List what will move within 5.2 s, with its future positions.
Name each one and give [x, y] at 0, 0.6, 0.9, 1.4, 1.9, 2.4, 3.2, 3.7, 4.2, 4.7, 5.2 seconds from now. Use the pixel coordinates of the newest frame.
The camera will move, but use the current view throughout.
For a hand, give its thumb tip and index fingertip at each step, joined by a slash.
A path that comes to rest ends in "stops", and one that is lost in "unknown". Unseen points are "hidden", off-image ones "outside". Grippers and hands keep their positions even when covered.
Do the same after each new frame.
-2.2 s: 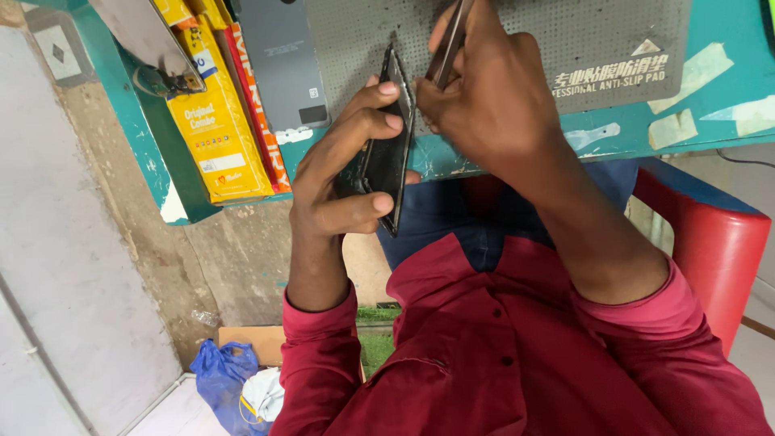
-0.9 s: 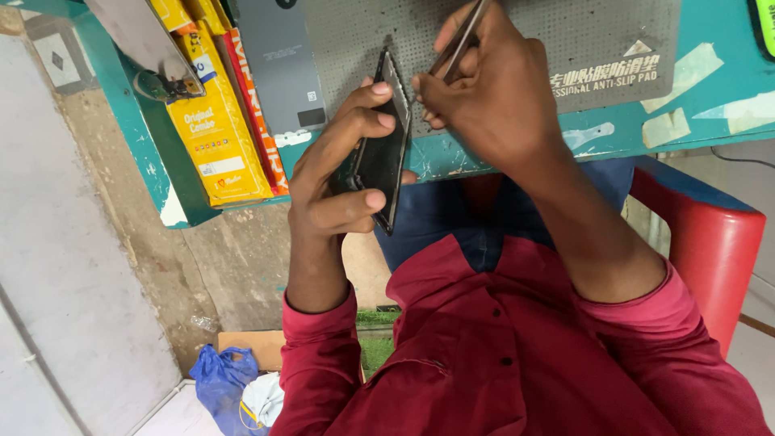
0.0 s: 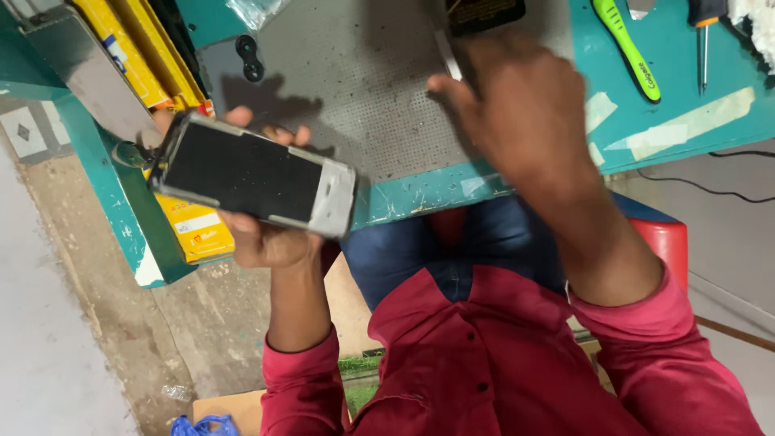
black phone body with silver frame: [254, 174] [325, 120] [325, 130] [313, 135] [315, 140] [320, 158] [361, 127] [344, 137] [357, 120] [300, 126] [358, 113]
metal tweezers: [447, 51] [478, 23] stops
green and black toothbrush: [615, 31] [541, 154] [406, 208] [417, 208] [446, 179] [478, 172] [401, 193] [430, 201] [484, 101] outside outside
left hand: [244, 218]/[194, 124] [266, 139]/[344, 78] [273, 140]/[340, 71] [257, 140]/[325, 79] [266, 158]/[330, 86] [287, 195]/[349, 104] [305, 143]/[388, 78] [290, 153]/[366, 85] [313, 134]/[386, 78] [273, 166]/[293, 67] [303, 113]/[295, 43]
right hand: [448, 72]/[476, 43] [546, 141]/[535, 124] [406, 207]/[385, 197] [425, 199]/[402, 191] [446, 169]/[420, 159] [467, 166]/[451, 166] [408, 173]/[380, 188] [440, 198]/[417, 205] [478, 108]/[460, 103] [567, 43]/[561, 12] [417, 177]/[413, 156]

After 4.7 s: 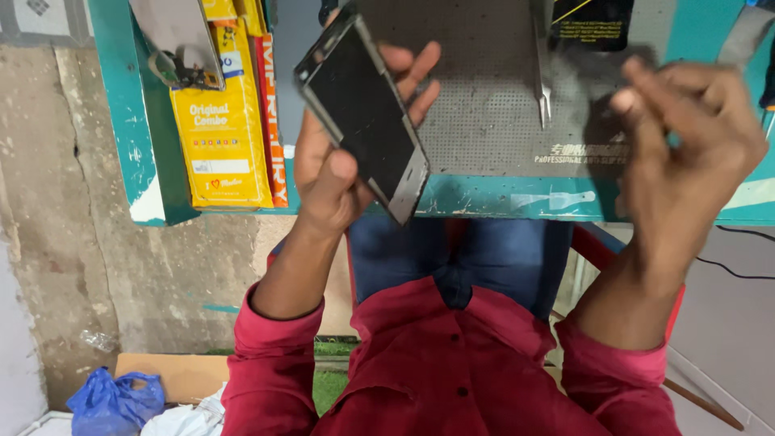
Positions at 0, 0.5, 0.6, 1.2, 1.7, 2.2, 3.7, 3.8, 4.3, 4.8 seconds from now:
black phone body with silver frame: [363, 115] [410, 114] [423, 101] [421, 104] [426, 114] [432, 102] [424, 106] [425, 106] [420, 103] [418, 100]
metal tweezers: [540, 51] [540, 51] [540, 51] [540, 51] [540, 51] [628, 120] [505, 223] [504, 223] [504, 168] [489, 97]
left hand: [331, 154]/[366, 47] [368, 101]/[358, 16] [400, 123]/[366, 15] [446, 212]/[394, 24] [450, 209]/[409, 36] [448, 199]/[419, 29] [427, 190]/[417, 50] [427, 190]/[417, 50] [425, 188]/[408, 45] [432, 191]/[384, 30]
right hand: [619, 107]/[630, 80] [444, 193]/[453, 173] [458, 182]/[461, 170] [435, 185]/[443, 168] [535, 67]/[567, 56] [564, 119]/[605, 95] [479, 203]/[488, 187] [477, 202]/[485, 185] [477, 154]/[481, 131] [466, 109]/[467, 86]

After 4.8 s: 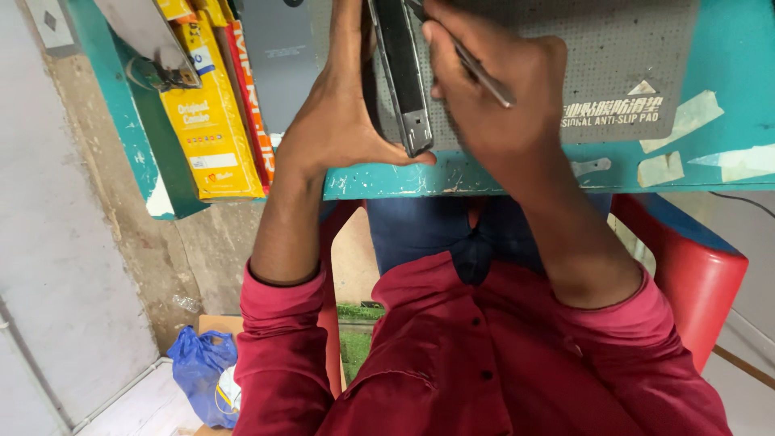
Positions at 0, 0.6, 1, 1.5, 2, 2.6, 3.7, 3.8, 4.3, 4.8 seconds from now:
metal tweezers: [460, 51] [454, 36] [455, 49] [472, 1] [477, 1] [478, 7] [475, 152] [460, 68] [486, 172] [497, 196]
right hand: [435, 71]/[432, 42] [429, 37]/[422, 3] [425, 47]/[420, 15] outside outside outside [447, 127]/[440, 94] [439, 71]/[423, 36] [450, 141]/[444, 108] [459, 167]/[454, 136]

